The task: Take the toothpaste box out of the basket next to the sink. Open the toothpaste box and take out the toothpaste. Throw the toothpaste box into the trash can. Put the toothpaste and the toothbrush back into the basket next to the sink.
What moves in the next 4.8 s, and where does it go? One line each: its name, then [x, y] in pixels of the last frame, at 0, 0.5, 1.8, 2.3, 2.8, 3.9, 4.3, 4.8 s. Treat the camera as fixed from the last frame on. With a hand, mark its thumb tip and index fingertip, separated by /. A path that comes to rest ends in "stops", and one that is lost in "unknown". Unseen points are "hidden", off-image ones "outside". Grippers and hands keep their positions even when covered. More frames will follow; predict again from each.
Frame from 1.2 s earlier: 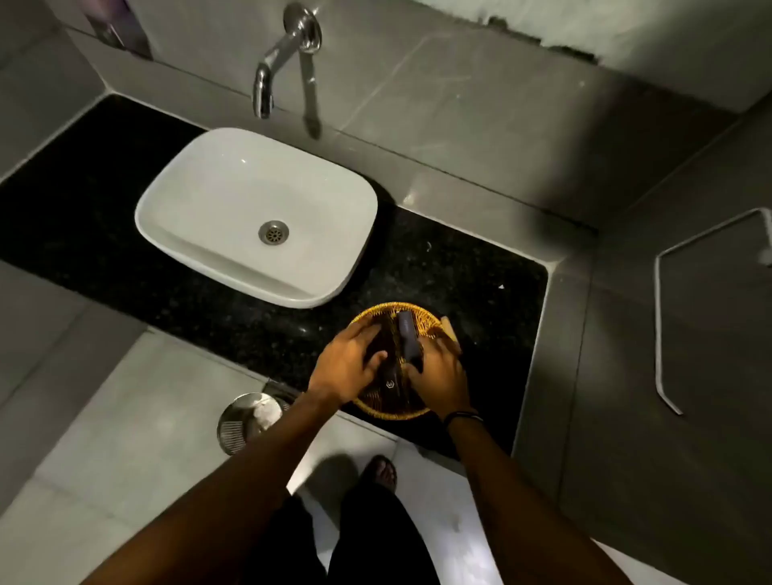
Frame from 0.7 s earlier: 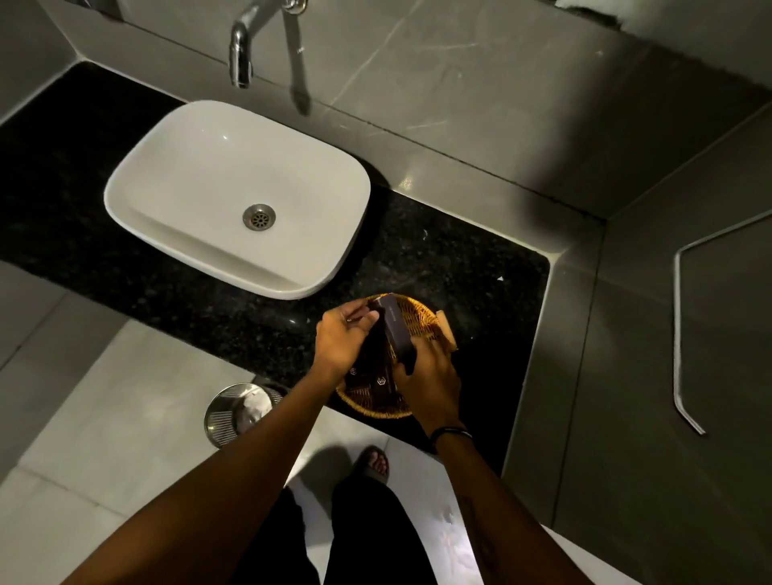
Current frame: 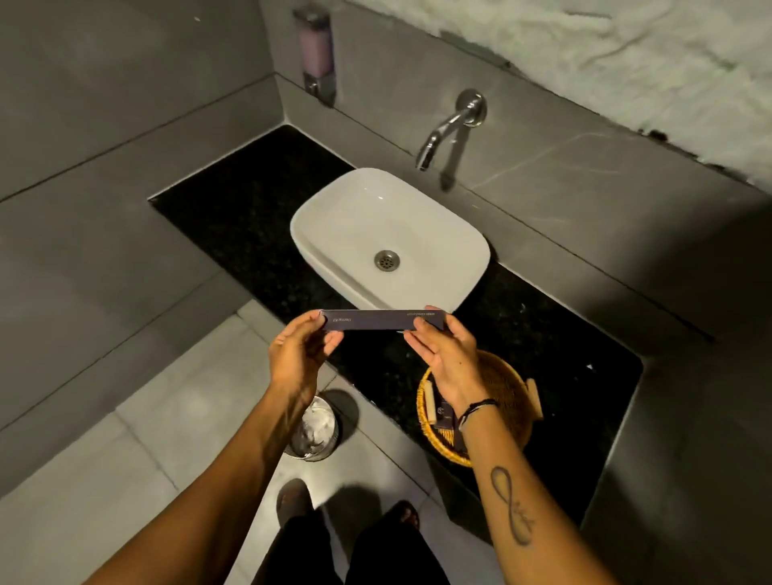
long dark toothpaste box: [382, 320] [333, 304] [244, 361] [297, 418] [260, 420] hidden hidden hidden
small red toothpaste tube: hidden hidden [147, 459] [229, 491] [245, 454] [427, 364] [428, 377] [419, 373]
white toothbrush: hidden hidden [145, 435] [233, 471] [256, 443] [512, 387] [486, 385] [480, 380]
left hand: [324, 325]/[326, 317] [264, 332]/[263, 325] [126, 450]/[141, 460] [214, 481]/[224, 494] [236, 431]/[239, 454] [429, 363]/[436, 359] [429, 378]/[429, 373] [421, 374]/[418, 368]
right hand: [417, 324]/[422, 310] [365, 296]/[373, 280] [250, 406]/[256, 389] [303, 442]/[304, 432] [267, 430]/[266, 429] [508, 399]/[500, 397] [487, 393]/[485, 389] [485, 391]/[479, 390]

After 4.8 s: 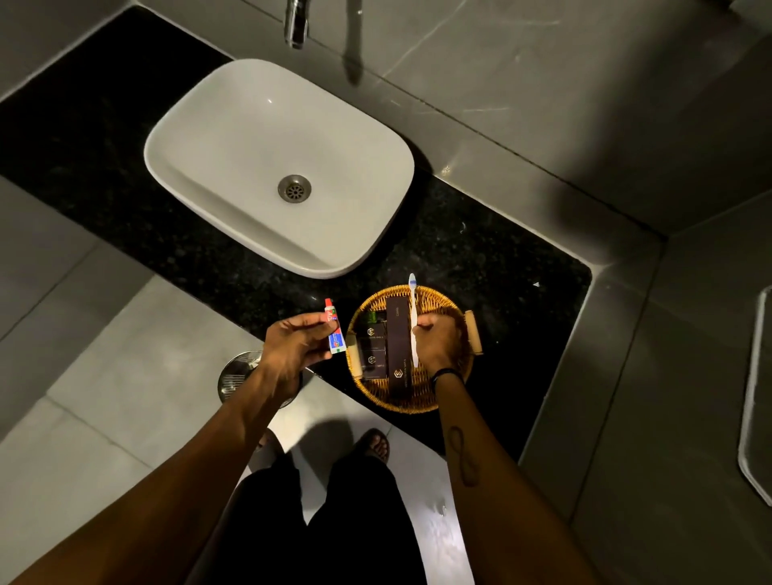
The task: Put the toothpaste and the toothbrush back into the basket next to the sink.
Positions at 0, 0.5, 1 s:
small red toothpaste tube: [333, 327] [349, 321] [431, 333]
left hand: [335, 328]/[333, 320] [352, 326]/[343, 298] [394, 325]/[394, 317]
right hand: [420, 331]/[413, 330] [410, 333]/[414, 324] [442, 349]/[445, 344]

